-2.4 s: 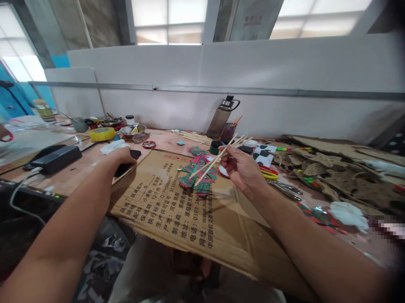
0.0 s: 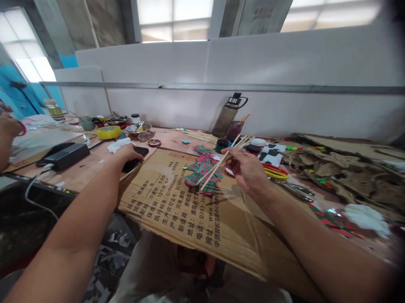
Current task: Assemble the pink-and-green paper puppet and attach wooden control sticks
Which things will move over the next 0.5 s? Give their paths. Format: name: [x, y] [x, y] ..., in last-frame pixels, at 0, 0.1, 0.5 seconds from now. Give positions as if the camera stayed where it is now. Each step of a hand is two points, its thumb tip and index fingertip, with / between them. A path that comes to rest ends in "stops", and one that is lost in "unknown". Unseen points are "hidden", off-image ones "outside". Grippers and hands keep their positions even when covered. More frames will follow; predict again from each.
left hand: [143, 158]/[136, 151] [143, 152]/[135, 152] [138, 144]/[131, 151]

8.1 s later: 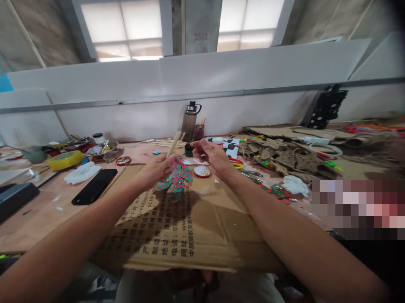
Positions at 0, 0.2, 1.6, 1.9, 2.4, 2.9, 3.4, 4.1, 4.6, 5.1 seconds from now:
bunch of wooden sticks: [171, 153] [150, 149] [155, 160] [155, 161] [156, 161] [156, 160] [156, 161] [154, 162] [152, 163] [142, 164]
left hand: [177, 155]/[177, 164] [155, 139]/[159, 144] [156, 161]/[159, 160] [157, 162]/[160, 161] [156, 161]/[159, 161] [158, 162]/[160, 161] [157, 162]/[160, 162] [159, 162]/[160, 163] [158, 162]/[160, 162] [146, 169]/[147, 171]
right hand: [197, 141]/[191, 149] [198, 153]/[198, 155] [214, 175]/[212, 178] [210, 171]/[206, 174] [209, 169]/[204, 172] [211, 174]/[207, 175] [209, 176]/[207, 178] [205, 176]/[209, 179] [208, 175]/[207, 174] [203, 166]/[199, 169]

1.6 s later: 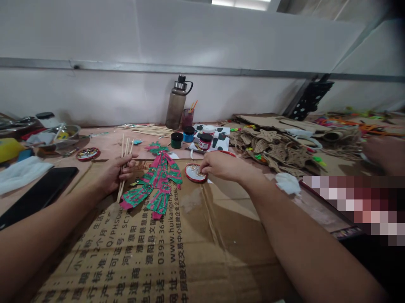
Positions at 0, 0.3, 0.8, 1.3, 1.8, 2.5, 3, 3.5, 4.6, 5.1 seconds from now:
bunch of wooden sticks: [124, 168] [125, 169] [126, 168] [126, 168] [126, 168] [123, 171] [120, 172] [106, 171] [129, 174] [86, 197]
left hand: [133, 157]/[136, 156] [133, 158]/[137, 157] [132, 157]/[137, 157] [135, 158]/[137, 157] [134, 158]/[137, 158] [136, 158]/[137, 159] [135, 159]/[138, 158] [119, 168]/[121, 169] [125, 177]/[128, 177] [119, 169]/[122, 172]
right hand: [205, 173]/[202, 176] [201, 169]/[196, 172] [200, 167]/[194, 169] [202, 173]/[197, 173] [200, 175]/[197, 177] [195, 176]/[199, 178] [199, 173]/[197, 173] [193, 163]/[188, 167] [186, 160]/[186, 162] [187, 157]/[185, 160]

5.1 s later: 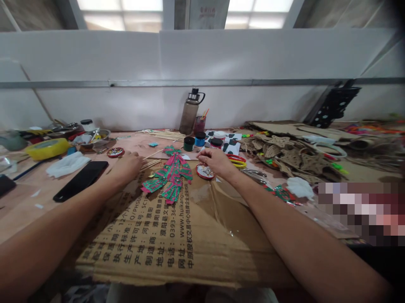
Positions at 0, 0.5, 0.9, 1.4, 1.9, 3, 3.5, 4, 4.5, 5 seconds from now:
single wooden stick: hidden [166, 149] [162, 159] [160, 160] [161, 159] [160, 172] stops
left hand: [141, 164]/[143, 167] [184, 159]/[183, 163] [186, 163]/[180, 166] [184, 164]/[177, 167] [184, 161]/[177, 167] [177, 167]/[182, 168] [180, 167]/[185, 168] stops
right hand: [198, 157]/[197, 159] [188, 157]/[187, 158] [184, 162]/[183, 164] [183, 165]/[183, 165] [184, 164]/[184, 165] [185, 160]/[185, 163] [183, 162]/[183, 165] stops

